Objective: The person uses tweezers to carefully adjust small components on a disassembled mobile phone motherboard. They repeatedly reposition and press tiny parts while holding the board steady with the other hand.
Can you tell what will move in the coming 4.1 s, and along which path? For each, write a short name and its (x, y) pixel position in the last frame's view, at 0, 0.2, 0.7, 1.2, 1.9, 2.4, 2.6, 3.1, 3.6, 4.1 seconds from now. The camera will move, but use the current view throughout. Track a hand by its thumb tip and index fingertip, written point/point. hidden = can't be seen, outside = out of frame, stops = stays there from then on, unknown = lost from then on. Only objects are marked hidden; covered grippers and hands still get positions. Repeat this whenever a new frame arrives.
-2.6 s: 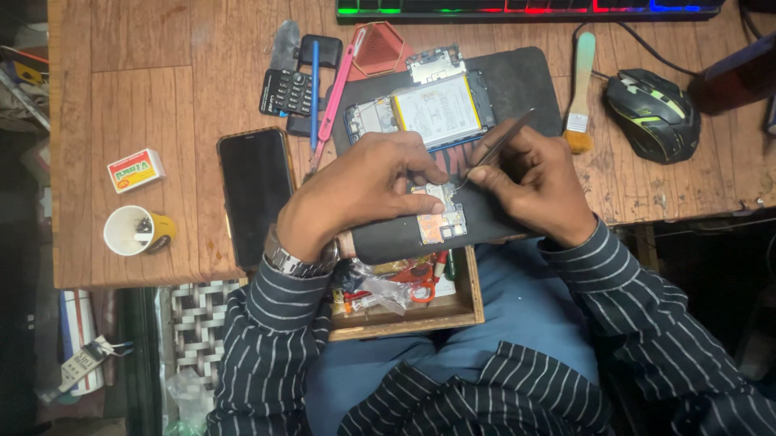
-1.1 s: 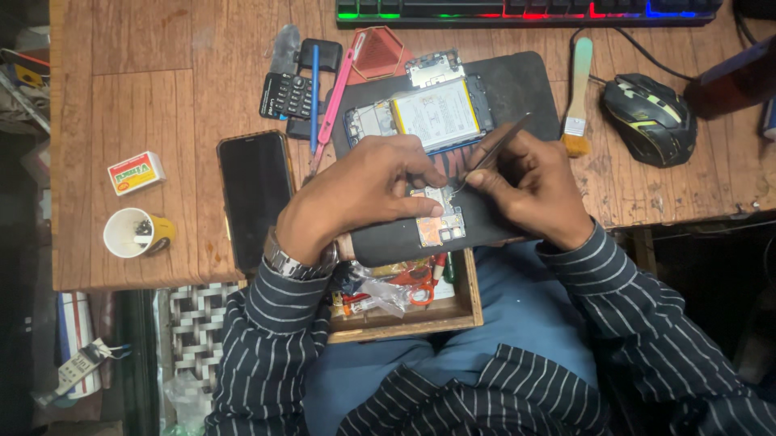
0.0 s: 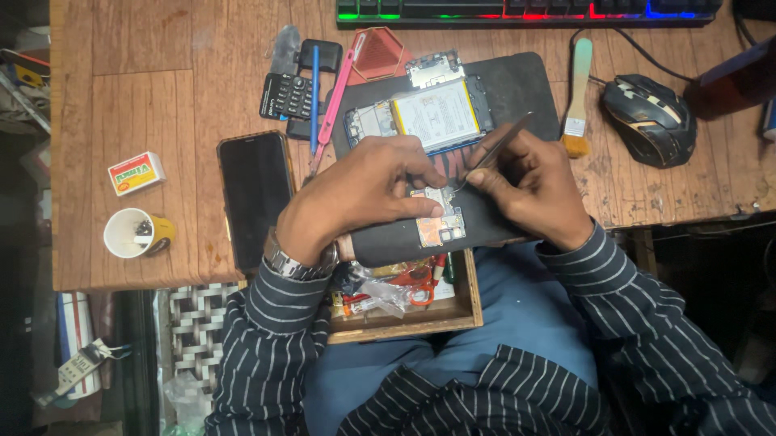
curved metal tweezers: (493, 150) (494, 151) (493, 150) (491, 151) (491, 151) (493, 151) (495, 149) (496, 148) (500, 147) (535, 123)
left hand: (439, 216)/(440, 184) (438, 217)/(439, 184) (438, 216)/(439, 183) (436, 216)/(437, 185) (437, 218)/(438, 184) (437, 218)/(438, 184) (438, 214)/(440, 182) (438, 215)/(440, 181) (440, 221)/(449, 178) (414, 255)/(469, 153)
right hand: (473, 177)/(479, 161) (473, 176)/(479, 162) (472, 175)/(478, 161) (471, 176)/(478, 161) (470, 177)/(476, 163) (472, 175)/(479, 161) (473, 176)/(480, 161) (473, 175)/(479, 161) (475, 172)/(483, 158) (499, 143)/(513, 127)

